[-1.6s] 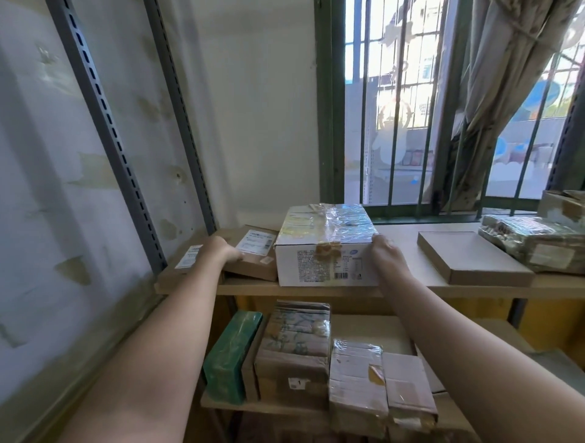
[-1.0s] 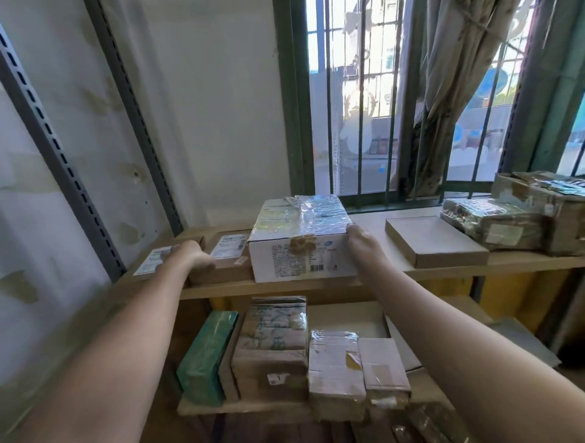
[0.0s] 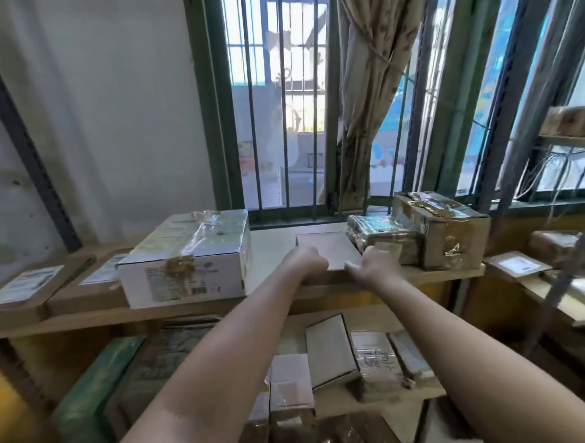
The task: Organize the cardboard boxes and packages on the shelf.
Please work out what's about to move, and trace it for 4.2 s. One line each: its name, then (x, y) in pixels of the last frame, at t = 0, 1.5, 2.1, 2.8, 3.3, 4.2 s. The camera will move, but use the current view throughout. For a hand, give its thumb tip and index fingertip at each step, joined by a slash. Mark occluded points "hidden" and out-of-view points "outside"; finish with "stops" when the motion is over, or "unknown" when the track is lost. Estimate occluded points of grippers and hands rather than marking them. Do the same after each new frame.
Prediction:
flat brown box with label and handwriting: (329, 254) (314, 227) (309, 259) (316, 254) stops
small parcel wrapped in shiny tape: (384, 237) (384, 237) (372, 239) (369, 241) (360, 206) (328, 211)
left hand: (324, 263)/(320, 266) (280, 230)/(276, 217) (280, 255)/(272, 260) (357, 223)/(349, 237) (369, 203)/(356, 201) (316, 206)/(308, 208)
right hand: (344, 260)/(362, 266) (338, 236)/(342, 224) (378, 224)/(385, 213) (385, 224)/(387, 233) (354, 234)/(385, 205) (352, 214)/(352, 211)

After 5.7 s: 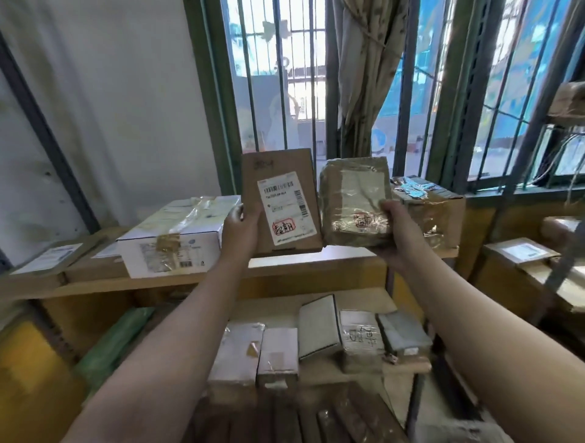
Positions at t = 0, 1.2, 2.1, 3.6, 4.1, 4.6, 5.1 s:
flat brown box with label and handwriting: (282, 201) (514, 418) outside outside outside outside outside
small parcel wrapped in shiny tape: (356, 202) (572, 415) outside stops
left hand: (256, 198)/(257, 205) (483, 416)/(472, 410) outside outside outside outside outside
right hand: (376, 204)/(370, 205) outside outside outside outside outside outside

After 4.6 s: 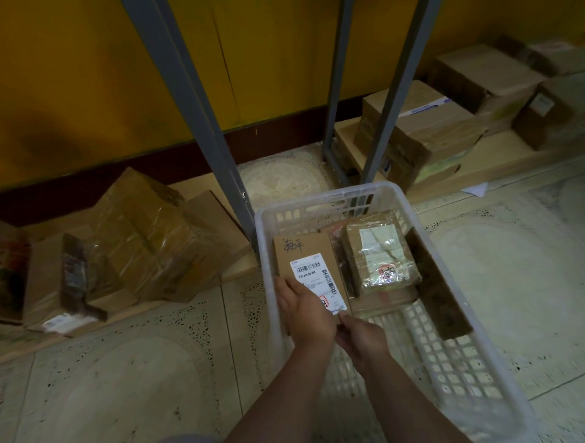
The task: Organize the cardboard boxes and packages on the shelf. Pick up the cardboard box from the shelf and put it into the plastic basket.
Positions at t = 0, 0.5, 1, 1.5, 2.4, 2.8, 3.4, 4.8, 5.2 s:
flat brown box with label and handwriting: (311, 277) (307, 279) (304, 277) (305, 286) stops
left hand: (320, 307)/(286, 275) (332, 304)/(282, 280) (327, 303)/(288, 286) (309, 306)/(304, 304) (280, 147)/(294, 179) unknown
right hand: (338, 316)/(334, 320) (336, 320)/(332, 322) (330, 312)/(333, 323) (322, 316)/(325, 335) (416, 113)/(401, 141) unknown

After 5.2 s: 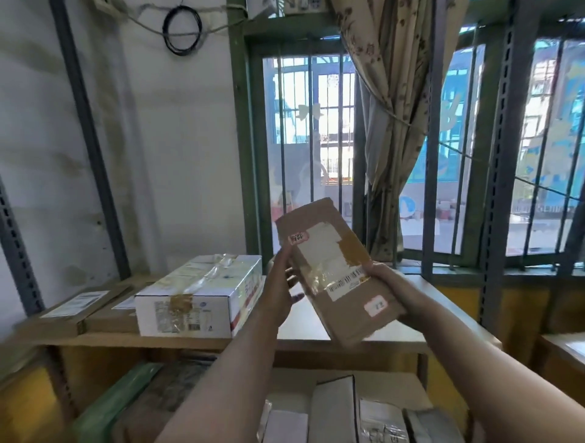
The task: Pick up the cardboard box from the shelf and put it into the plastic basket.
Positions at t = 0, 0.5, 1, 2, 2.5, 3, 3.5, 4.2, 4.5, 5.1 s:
brown cardboard box with torn label and tape: (336, 271) (328, 256) (354, 258) (357, 283) (489, 339) outside outside outside outside outside
left hand: (294, 240)/(301, 250) (273, 242)/(274, 254) (310, 274)/(311, 281) (327, 256)/(344, 262) (447, 295)/(456, 303) outside/(580, 424) outside outside outside outside
right hand: (359, 266)/(352, 274) (415, 257)/(402, 273) (373, 247)/(394, 263) (380, 267)/(367, 282) (529, 323)/(502, 336) outside outside outside outside outside

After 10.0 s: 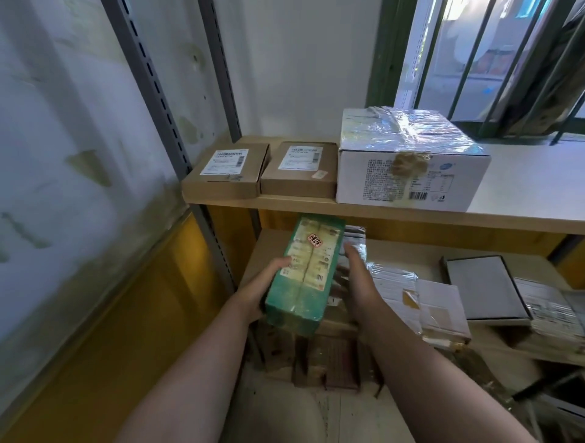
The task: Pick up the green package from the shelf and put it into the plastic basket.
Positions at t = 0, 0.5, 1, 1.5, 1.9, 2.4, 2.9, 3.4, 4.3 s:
green package with yellowish label: (305, 272) (295, 288) (305, 254) (285, 268) (310, 282) (371, 303) outside outside outside
left hand: (295, 260)/(302, 273) (288, 253)/(280, 276) (265, 240)/(273, 253) (269, 244)/(274, 254) (294, 257)/(310, 264) (361, 278)/(376, 291) (508, 435)/outside outside outside
right hand: (342, 237)/(329, 251) (347, 246)/(331, 262) (342, 256)/(332, 262) (331, 255)/(312, 264) (327, 256)/(308, 266) (405, 284)/(382, 288) outside outside outside

